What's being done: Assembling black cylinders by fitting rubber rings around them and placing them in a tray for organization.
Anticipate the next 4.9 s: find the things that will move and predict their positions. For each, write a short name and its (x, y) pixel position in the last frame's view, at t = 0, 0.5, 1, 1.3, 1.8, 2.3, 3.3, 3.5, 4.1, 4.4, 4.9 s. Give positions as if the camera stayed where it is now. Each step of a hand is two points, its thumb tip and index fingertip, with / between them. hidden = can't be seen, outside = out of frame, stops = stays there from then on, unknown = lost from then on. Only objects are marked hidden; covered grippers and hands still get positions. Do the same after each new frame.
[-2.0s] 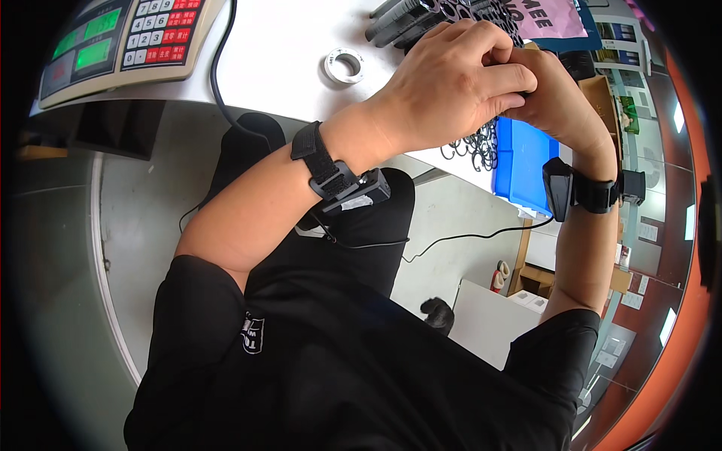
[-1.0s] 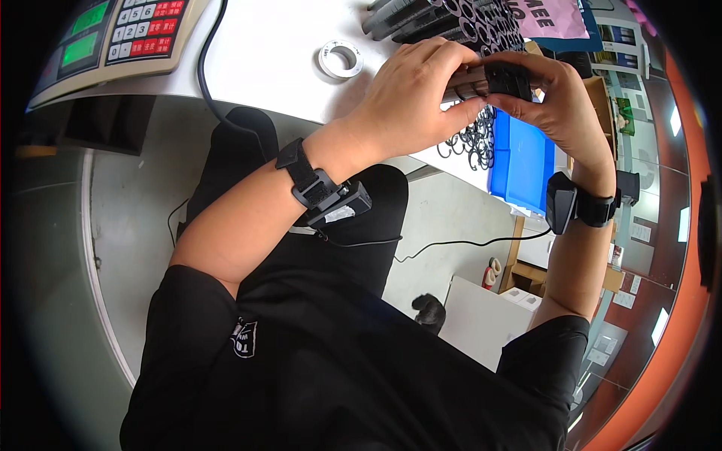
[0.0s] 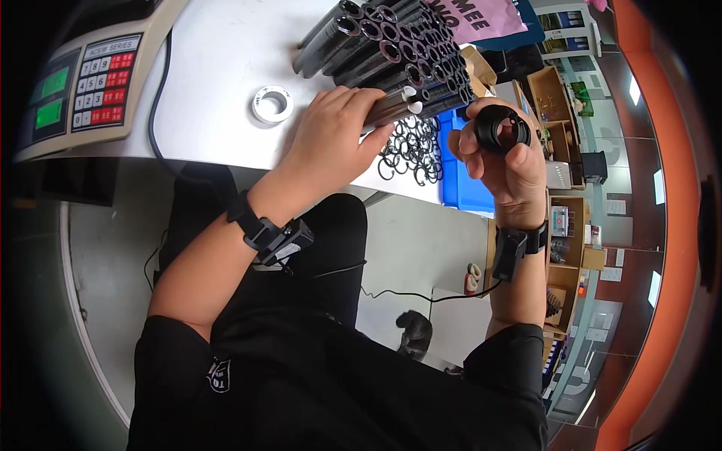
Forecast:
stack of black snap rings: (502, 129) (496, 123) (507, 119) (527, 133) (475, 105) (437, 99) (434, 99) (433, 98) (431, 98) (427, 102) (423, 99)
right hand: (515, 156)/(456, 106) (508, 142)/(454, 101) (532, 138)/(461, 94) (573, 152)/(480, 99) (451, 123)/(458, 80) (428, 124)/(423, 87) (426, 125)/(416, 87) (423, 124)/(412, 86) (425, 127)/(423, 95) (416, 127)/(407, 88) (411, 129)/(415, 94)

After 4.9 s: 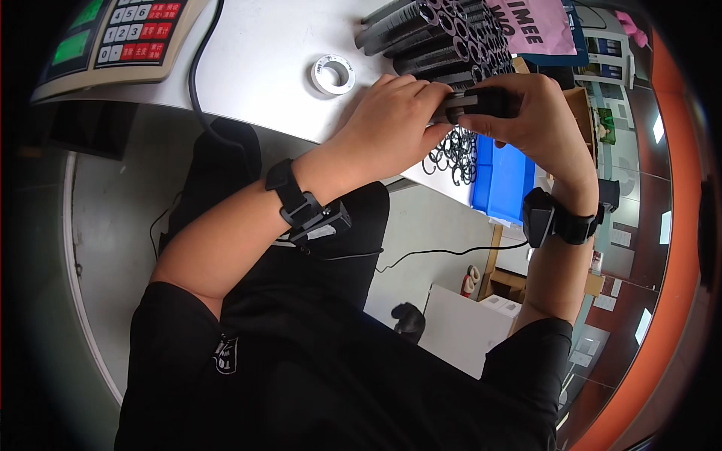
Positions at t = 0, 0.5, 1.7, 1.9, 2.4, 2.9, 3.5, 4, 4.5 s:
right hand: (467, 129)/(474, 95) (470, 135)/(465, 86) (465, 137)/(464, 88) (465, 137)/(462, 88) (469, 128)/(473, 94) (466, 128)/(470, 94) (479, 121)/(477, 87) (482, 124)/(471, 83) (484, 128)/(481, 91)

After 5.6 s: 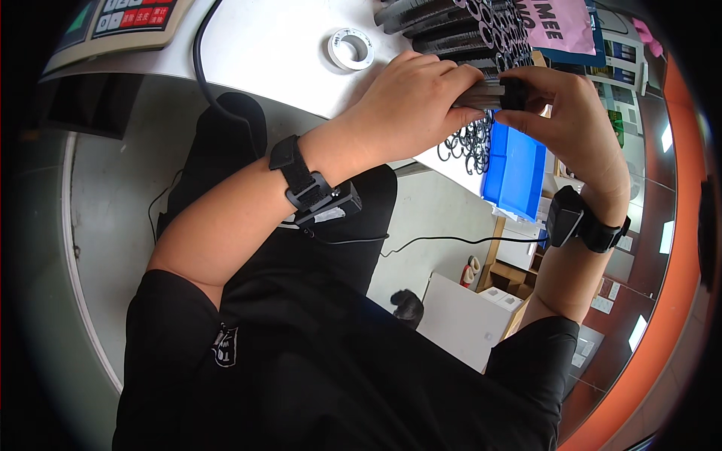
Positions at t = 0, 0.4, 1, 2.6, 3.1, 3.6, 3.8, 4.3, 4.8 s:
right hand: (505, 116)/(502, 76) (509, 111)/(494, 66) (505, 115)/(498, 70) (503, 114)/(500, 75) (504, 112)/(498, 68) (503, 113)/(493, 68) (501, 112)/(487, 64) stops

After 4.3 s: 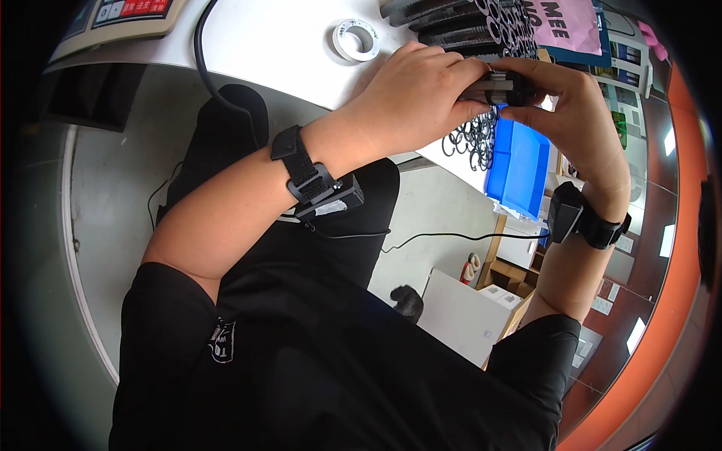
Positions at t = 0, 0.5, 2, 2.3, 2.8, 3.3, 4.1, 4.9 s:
stack of black snap rings: (518, 89) (513, 91) (506, 88) (505, 88) (506, 90) (506, 90) (494, 90) (494, 90)
right hand: (507, 111)/(498, 66) (502, 110)/(494, 64) (495, 114)/(492, 69) (497, 115)/(492, 66) (502, 112)/(490, 63) (497, 123)/(492, 65) (510, 126)/(513, 67) (491, 118)/(506, 77)

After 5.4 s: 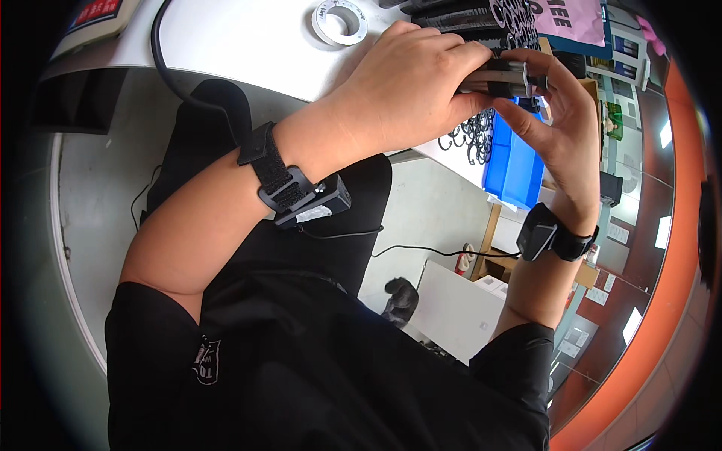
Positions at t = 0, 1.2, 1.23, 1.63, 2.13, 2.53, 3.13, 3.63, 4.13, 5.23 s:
stack of black snap rings: (505, 79) (512, 80) (512, 79) (511, 79) (513, 78) (512, 77) (575, 121) (493, 184) (462, 206) (445, 214)
left hand: (485, 100)/(483, 64) (486, 102)/(480, 69) (486, 103)/(480, 69) (486, 105)/(480, 65) (492, 106)/(496, 57) (477, 93)/(472, 57) (467, 91)/(472, 52) (459, 193)/(506, 155) (435, 219)/(480, 187) (339, 100)/(340, 59)
right hand: (497, 104)/(509, 50) (511, 106)/(505, 58) (511, 106)/(504, 58) (506, 106)/(503, 56) (505, 107)/(507, 57) (500, 102)/(504, 55) (563, 140)/(558, 89) (477, 194)/(486, 147) (446, 227)/(453, 168) (435, 234)/(440, 184)

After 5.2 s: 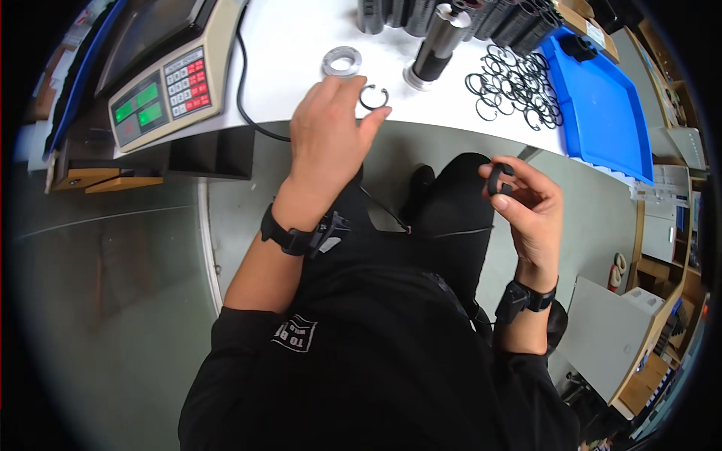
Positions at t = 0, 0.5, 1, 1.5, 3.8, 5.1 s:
stack of black snap rings: (499, 179) (495, 190) (484, 189) (490, 178) hidden hidden
single black snap ring: (373, 97) (376, 97) (376, 97) (376, 97) (380, 98) (454, 123)
left hand: (380, 112)/(363, 84) (377, 124)/(376, 101) (374, 128)/(383, 106) (366, 114)/(365, 97) (373, 116)/(373, 111) (443, 144)/(442, 137)
right hand: (493, 202)/(494, 154) (489, 209)/(490, 167) (479, 208)/(477, 166) (483, 200)/(482, 153) (507, 63)/(464, 6) (508, 168)/(509, 166)

